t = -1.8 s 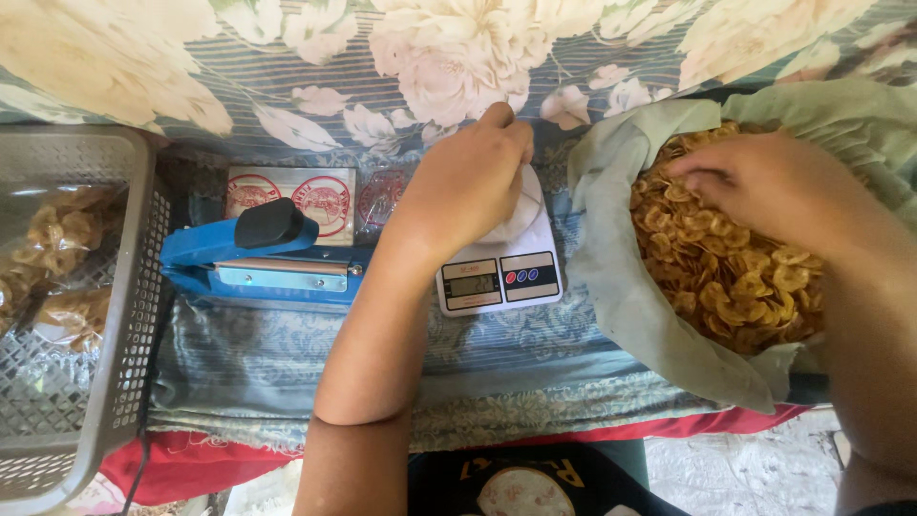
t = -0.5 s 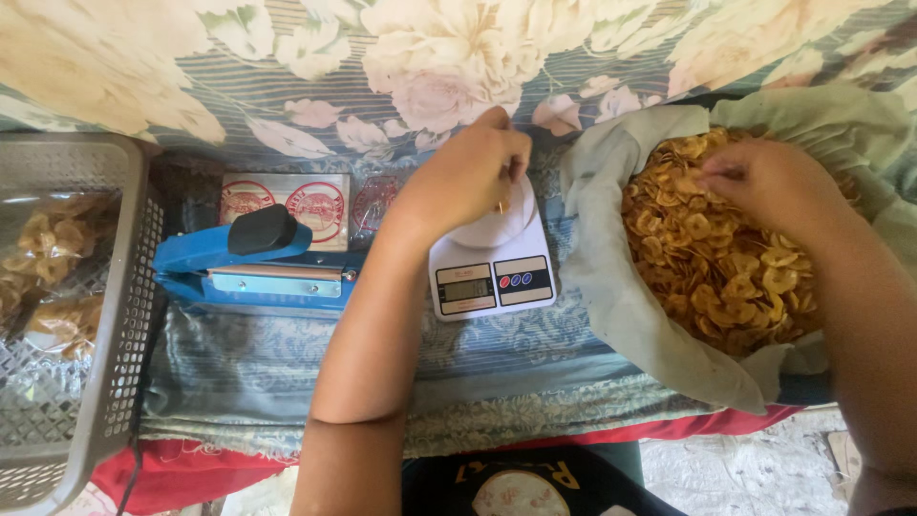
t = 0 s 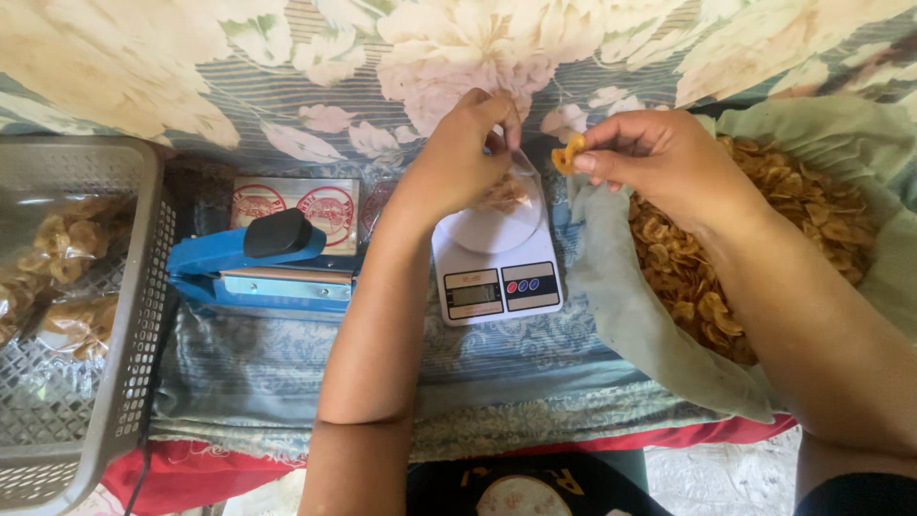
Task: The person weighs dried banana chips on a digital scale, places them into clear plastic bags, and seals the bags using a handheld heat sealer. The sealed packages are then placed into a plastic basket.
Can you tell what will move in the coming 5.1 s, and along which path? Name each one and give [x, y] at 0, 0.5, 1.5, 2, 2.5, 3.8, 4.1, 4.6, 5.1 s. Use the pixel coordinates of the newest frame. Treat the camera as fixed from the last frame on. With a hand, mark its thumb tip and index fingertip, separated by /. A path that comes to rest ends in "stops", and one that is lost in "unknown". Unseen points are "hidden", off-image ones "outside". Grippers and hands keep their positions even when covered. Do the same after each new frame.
clear plastic bag of banana chips: [503, 186] [492, 182] [490, 169] [484, 170] [491, 198] [495, 199] [494, 199] [501, 205] [510, 219]
yellow banana chip: [567, 155] [529, 139] [494, 145] hidden hidden hidden hidden hidden hidden
yellow banana chip: hidden hidden hidden hidden hidden hidden hidden [590, 218] [581, 165]
left hand: [503, 158]/[512, 144] [487, 145]/[517, 128] [461, 141]/[492, 123] [462, 136]/[491, 122] [484, 154]/[504, 152] [471, 157]/[485, 148] [467, 153]/[477, 146] [493, 162]/[502, 154] [563, 169]/[570, 155]
right hand: [590, 164]/[580, 149] [545, 147]/[547, 128] [506, 145]/[516, 144] [517, 143]/[507, 134] [564, 233]/[541, 222] [683, 165]/[670, 148] [705, 203]/[714, 188] [604, 209]/[586, 203] [602, 169]/[594, 159]

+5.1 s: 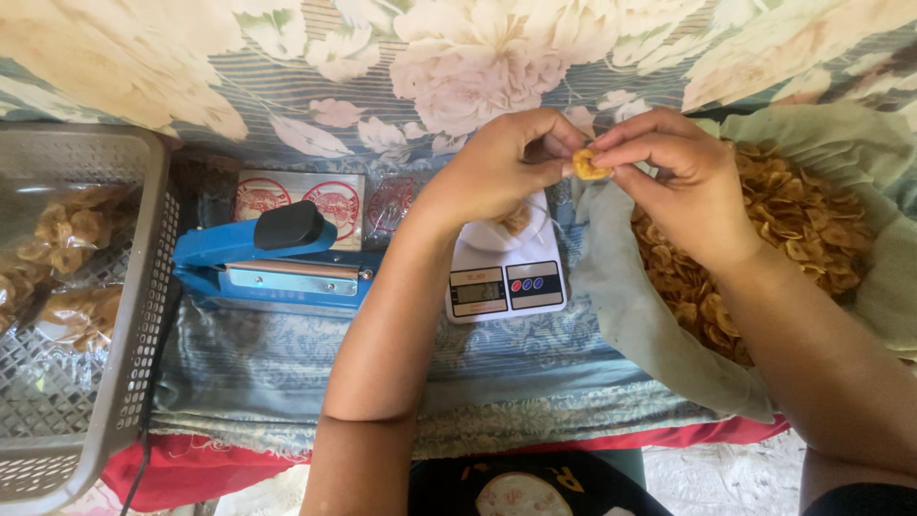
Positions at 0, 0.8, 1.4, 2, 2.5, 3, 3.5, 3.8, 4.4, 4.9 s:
clear plastic bag of banana chips: [516, 218] [510, 204] [515, 207] [544, 198] [564, 154] [563, 121] [578, 106] [572, 112] [573, 89] [573, 110]
left hand: [570, 169]/[578, 155] [505, 133]/[507, 124] [506, 153]/[516, 147] [512, 147]/[516, 137] [565, 183]/[590, 133] [568, 123]/[576, 87] [553, 91]/[554, 48] [552, 100]/[554, 71] [526, 76]/[528, 67] [548, 84]/[557, 59]
right hand: [609, 169]/[603, 159] [596, 222]/[599, 214] [595, 253]/[550, 224] [564, 187]/[568, 176] [626, 88]/[617, 76] [600, 87]/[598, 53] [620, 69]/[600, 58] [637, 71]/[612, 74] [620, 74]/[608, 60] [621, 69]/[604, 68]

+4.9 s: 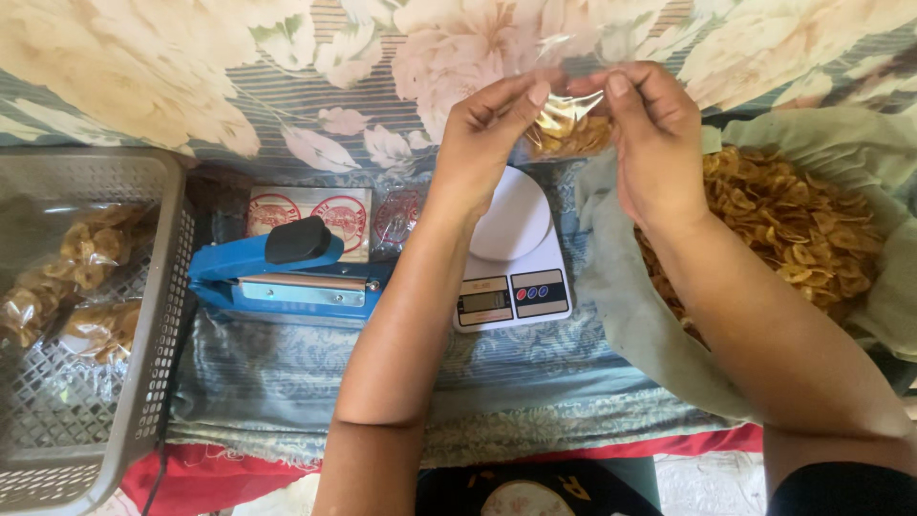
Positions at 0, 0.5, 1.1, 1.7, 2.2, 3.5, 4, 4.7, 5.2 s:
clear plastic bag of banana chips: [570, 120] [556, 125] [592, 115] [576, 120] [581, 117] [562, 162] [574, 157] stops
left hand: [547, 96]/[555, 72] [541, 95]/[543, 99] [568, 125]/[565, 92] [546, 90]/[561, 81] [541, 93]/[553, 79] [556, 130]/[578, 121] [557, 124]/[584, 117] [563, 127]/[582, 105] [577, 162]/[586, 111]
right hand: [616, 81]/[600, 80] [601, 96]/[588, 95] [616, 90]/[619, 87] [661, 75]/[634, 75] [664, 65]/[636, 64] [608, 170]/[589, 138] [609, 168]/[613, 143] [608, 140]/[603, 123] [612, 125]/[610, 103]

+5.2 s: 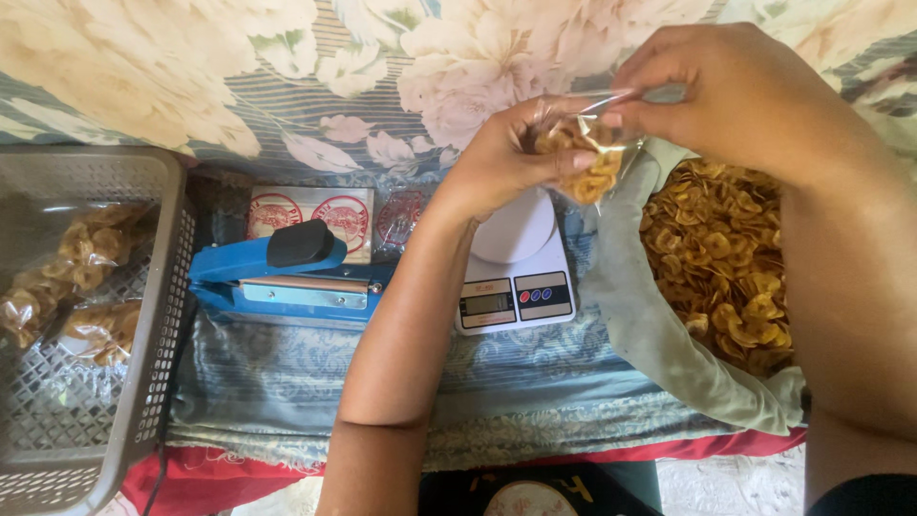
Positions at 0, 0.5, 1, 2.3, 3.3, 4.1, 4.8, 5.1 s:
clear plastic bag of banana chips: [582, 155] [570, 138] [553, 122] [548, 141] [520, 156] [365, 225] [288, 304] [294, 287]
left hand: [584, 164]/[593, 113] [566, 122]/[566, 102] [522, 80]/[541, 91] [543, 183]/[544, 145] [483, 123]/[502, 124] [346, 293]/[344, 260] [271, 332]/[271, 301] [302, 330]/[277, 305]
right hand: [619, 127]/[618, 105] [616, 90]/[638, 3] [612, 74]/[610, 68] [590, 86]/[582, 80] [555, 115]/[542, 110] [363, 191]/[351, 176] [338, 306]/[298, 315] [345, 309]/[299, 272]

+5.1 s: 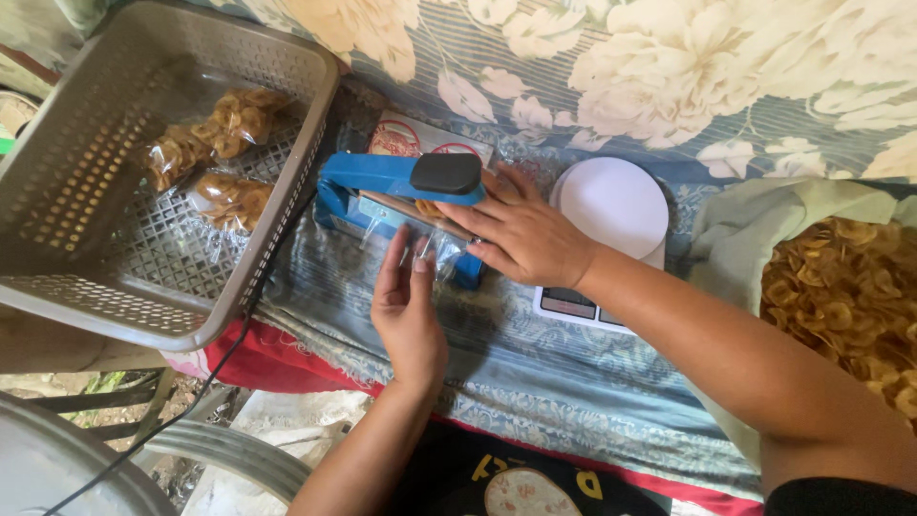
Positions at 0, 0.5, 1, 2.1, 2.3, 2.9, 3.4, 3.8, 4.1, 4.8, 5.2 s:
clear plastic bag of banana chips: [427, 218] [414, 228] [400, 230] [430, 175] [427, 174] [429, 175] [430, 178] [426, 179] [426, 179] [406, 224] [419, 179]
left hand: [422, 261]/[402, 229] [430, 254]/[387, 221] [436, 259]/[372, 218] [428, 258]/[366, 207] [428, 259]/[366, 209] [395, 246]/[365, 235] [403, 245]/[358, 233] [408, 249]/[384, 234] [415, 253]/[383, 235] [416, 236]/[386, 218] [422, 238]/[390, 221]
right hand: [468, 255]/[439, 205] [442, 247]/[409, 207] [431, 243]/[395, 202] [471, 240]/[445, 205] [470, 237]/[440, 203] [475, 247]/[447, 217] [482, 251]/[448, 221] [478, 255]/[445, 225] [478, 257]/[448, 224] [454, 212]/[421, 183] [463, 231]/[429, 198]

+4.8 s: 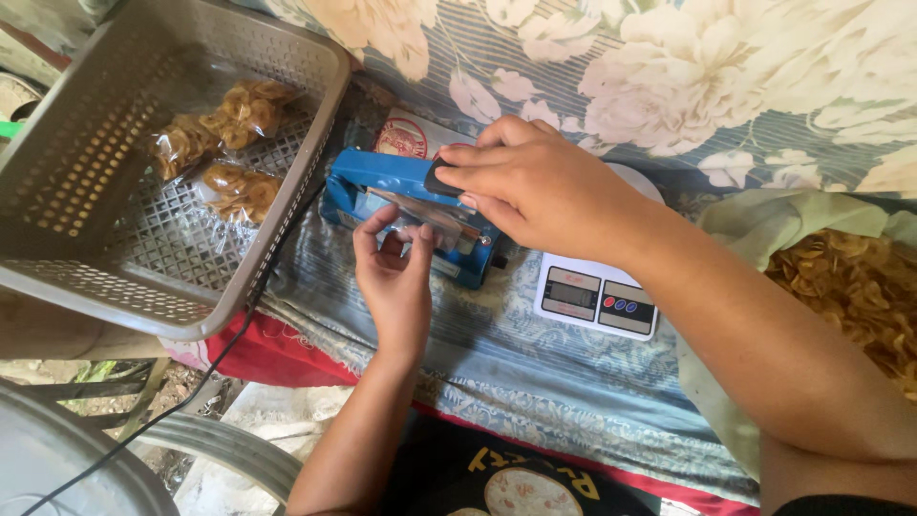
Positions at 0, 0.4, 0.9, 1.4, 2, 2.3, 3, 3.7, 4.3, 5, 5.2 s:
clear plastic bag of banana chips: [418, 218] [432, 174] [437, 170] [439, 174] [440, 172] [439, 172] [442, 174] [652, 245] [680, 217] stops
blue heat sealer: [405, 202] [409, 205] [410, 206] [409, 206] [407, 207] [406, 206] [413, 211] [433, 208] stops
left hand: [427, 230]/[398, 211] [433, 233]/[400, 215] [434, 238]/[400, 219] [386, 234]/[382, 225] [426, 232]/[433, 249] [423, 230]/[433, 251] [429, 228]/[441, 250] [681, 163]/[670, 186] [675, 205]/[681, 178] [674, 198]/[684, 166] [669, 191]/[682, 167]
right hand: [471, 206]/[440, 176] [478, 227]/[446, 191] [483, 235]/[450, 198] [484, 243]/[454, 208] [480, 244]/[450, 207] [481, 242]/[450, 207] [479, 237]/[453, 205] [640, 235]/[632, 217] [694, 196]/[666, 180] [692, 205]/[673, 182] [692, 203]/[675, 184]

